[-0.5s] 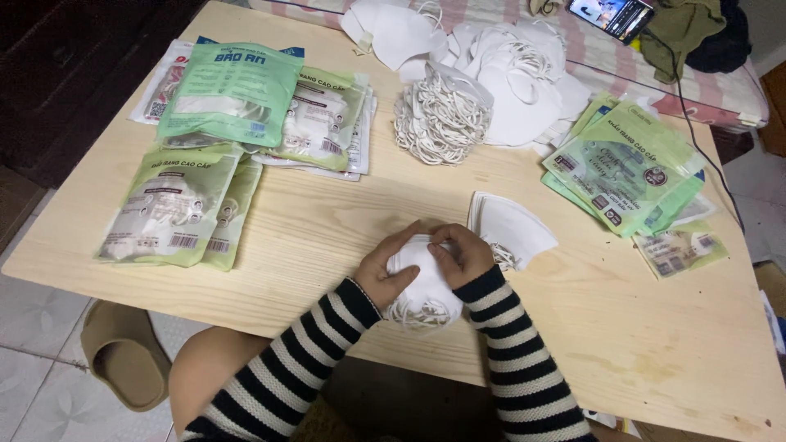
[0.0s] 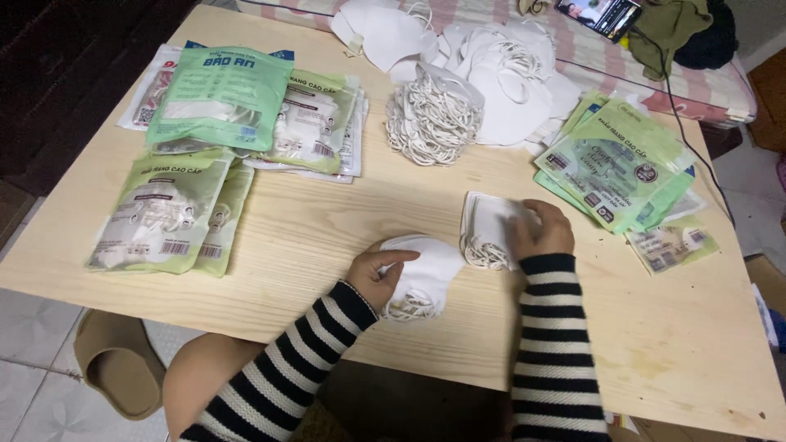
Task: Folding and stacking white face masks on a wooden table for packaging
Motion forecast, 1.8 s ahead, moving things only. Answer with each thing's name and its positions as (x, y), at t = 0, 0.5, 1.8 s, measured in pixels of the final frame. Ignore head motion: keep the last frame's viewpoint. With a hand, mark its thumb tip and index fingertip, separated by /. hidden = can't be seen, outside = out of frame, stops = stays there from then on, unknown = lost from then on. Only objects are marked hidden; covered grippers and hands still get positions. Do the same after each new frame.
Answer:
left hand: (402, 259)/(420, 250) (399, 257)/(418, 249) (402, 245)/(405, 240)
right hand: (519, 217)/(523, 202) (513, 233)/(542, 207) (541, 207)/(554, 204)

